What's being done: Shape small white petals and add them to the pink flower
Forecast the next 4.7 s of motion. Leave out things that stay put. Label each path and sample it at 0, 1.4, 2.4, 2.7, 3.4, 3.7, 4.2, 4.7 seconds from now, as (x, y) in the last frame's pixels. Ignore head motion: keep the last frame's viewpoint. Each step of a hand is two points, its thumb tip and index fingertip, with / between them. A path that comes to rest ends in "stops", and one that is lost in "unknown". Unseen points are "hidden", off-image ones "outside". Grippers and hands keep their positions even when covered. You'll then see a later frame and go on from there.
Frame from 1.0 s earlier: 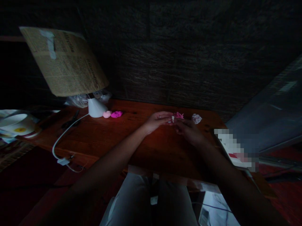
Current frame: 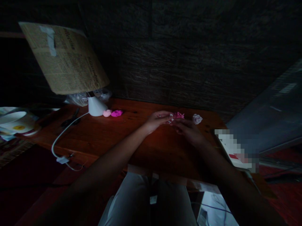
white clay petal strip: (171, 116) (169, 113) hidden hidden hidden (170, 122) hidden hidden
left hand: (173, 118)/(173, 115) (170, 117)/(170, 113) (175, 122)/(174, 119) (176, 120)/(174, 119) (176, 116)/(176, 119) (174, 116)/(174, 119) (171, 111)/(168, 116) (177, 127)/(163, 126)
right hand: (173, 122)/(170, 123) (168, 131)/(167, 131) (174, 122)/(173, 121) (174, 123)/(172, 121) (173, 123)/(170, 121) (172, 124)/(168, 121) (174, 120)/(172, 123) (174, 121)/(172, 125)

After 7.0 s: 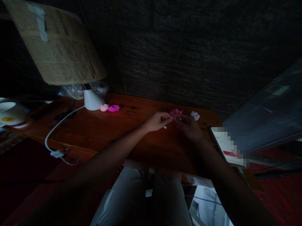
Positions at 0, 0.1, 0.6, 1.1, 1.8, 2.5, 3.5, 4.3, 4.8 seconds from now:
white clay petal strip: (171, 118) (171, 118) hidden hidden hidden (176, 115) hidden (169, 115) (164, 111)
left hand: (172, 120)/(173, 122) (173, 120)/(173, 122) (175, 116)/(174, 122) (176, 118)/(176, 120) (176, 118)/(177, 121) (175, 114)/(177, 120) (175, 115)/(177, 118) (171, 111)/(174, 117) (165, 108)/(166, 114)
right hand: (172, 118)/(170, 118) (172, 118)/(170, 118) (173, 117)/(171, 117) (174, 116)/(170, 114) (175, 116)/(173, 117) (174, 117)/(173, 115) (175, 115)/(174, 115) (172, 113)/(168, 115) (165, 107)/(161, 110)

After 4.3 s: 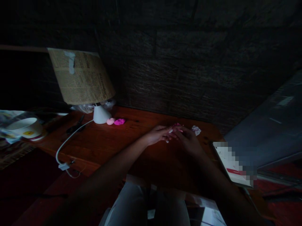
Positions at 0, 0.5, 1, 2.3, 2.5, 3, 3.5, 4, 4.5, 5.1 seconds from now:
white clay petal strip: (170, 131) (166, 127) hidden hidden hidden (167, 126) (167, 126) stops
left hand: (172, 127)/(175, 132) (167, 124)/(168, 129) (167, 127)/(167, 132) (168, 126)/(168, 130) (168, 125)/(168, 130) (167, 127)/(167, 126) stops
right hand: (173, 129)/(170, 130) (167, 123)/(163, 126) (168, 125)/(164, 125) (167, 126)/(165, 126) stops

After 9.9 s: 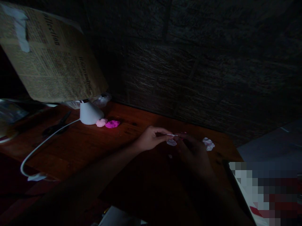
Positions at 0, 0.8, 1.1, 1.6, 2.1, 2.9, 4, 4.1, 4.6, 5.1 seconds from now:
small white clay bit: (170, 156) (170, 156) (170, 156) (170, 156) (170, 156) (170, 156) (170, 156) (170, 156) (172, 150) (174, 143)
left hand: (173, 138)/(174, 137) (172, 135)/(173, 138) (172, 139)/(175, 134) (171, 140)/(174, 137) (172, 138)/(175, 137) (174, 139)/(172, 143) (175, 139)/(174, 143) (173, 136)/(174, 138) (169, 132)/(170, 128) (169, 134)/(171, 128)
right hand: (176, 138)/(173, 136) (178, 138)/(174, 134) (177, 138)/(173, 136) (176, 140)/(172, 136) (176, 139)/(172, 136) (180, 140)/(176, 132) (179, 139)/(174, 133) (179, 139)/(175, 133) (171, 157)/(169, 160) (176, 147)/(171, 143)

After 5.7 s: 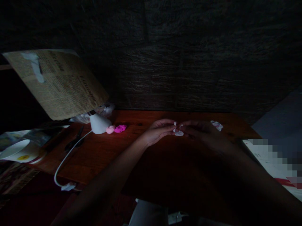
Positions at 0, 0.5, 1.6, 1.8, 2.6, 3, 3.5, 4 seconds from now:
right hand: (180, 128)/(177, 129) (182, 125)/(179, 126) (179, 128)/(185, 127) (178, 129)/(182, 127) (178, 128)/(179, 125) (178, 127)/(183, 127) (179, 127)/(185, 127) (178, 127)/(185, 128)

